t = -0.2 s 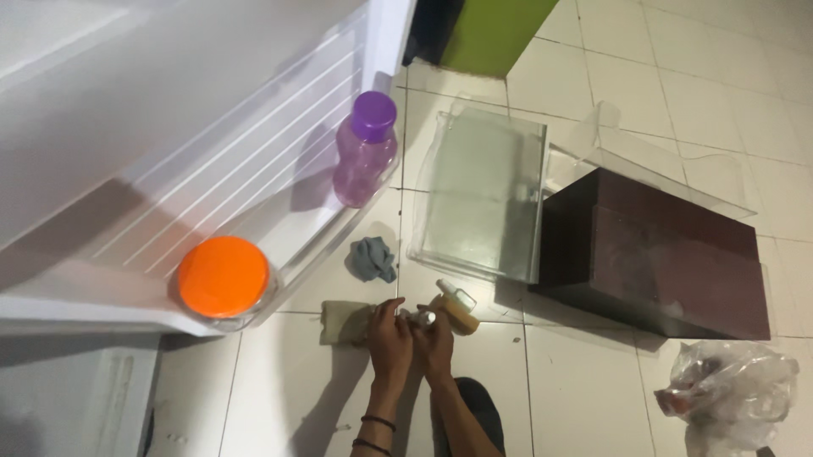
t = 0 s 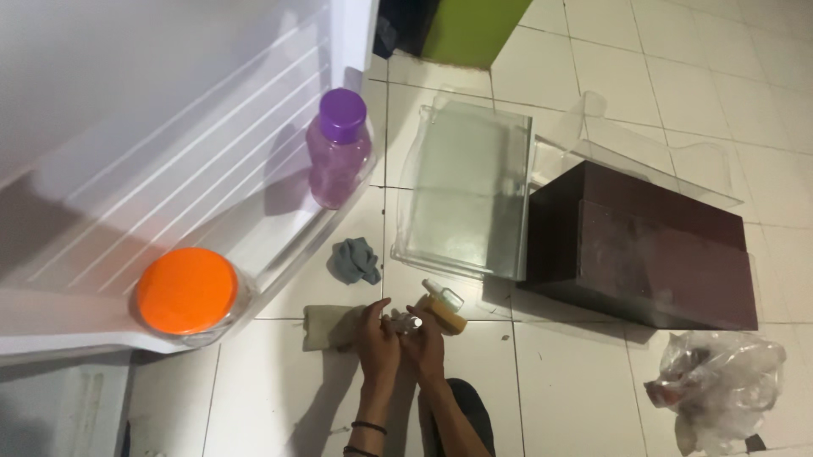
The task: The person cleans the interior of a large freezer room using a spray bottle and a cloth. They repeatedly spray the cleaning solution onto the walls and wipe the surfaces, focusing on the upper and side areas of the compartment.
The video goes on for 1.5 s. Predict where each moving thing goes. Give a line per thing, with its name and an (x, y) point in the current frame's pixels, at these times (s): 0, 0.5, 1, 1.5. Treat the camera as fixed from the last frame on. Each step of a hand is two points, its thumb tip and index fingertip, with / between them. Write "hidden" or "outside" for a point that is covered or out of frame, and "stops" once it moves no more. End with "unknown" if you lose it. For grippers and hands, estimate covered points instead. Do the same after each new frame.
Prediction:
yellow sponge: (446, 316) (441, 316) (426, 303) (382, 301)
left hand: (384, 320)/(388, 301) (381, 306)/(384, 292) (426, 304)/(409, 282) (391, 298)/(376, 275)
right hand: (401, 335)/(410, 309) (443, 329)/(448, 312) (427, 312)/(431, 297) (443, 307)/(451, 288)

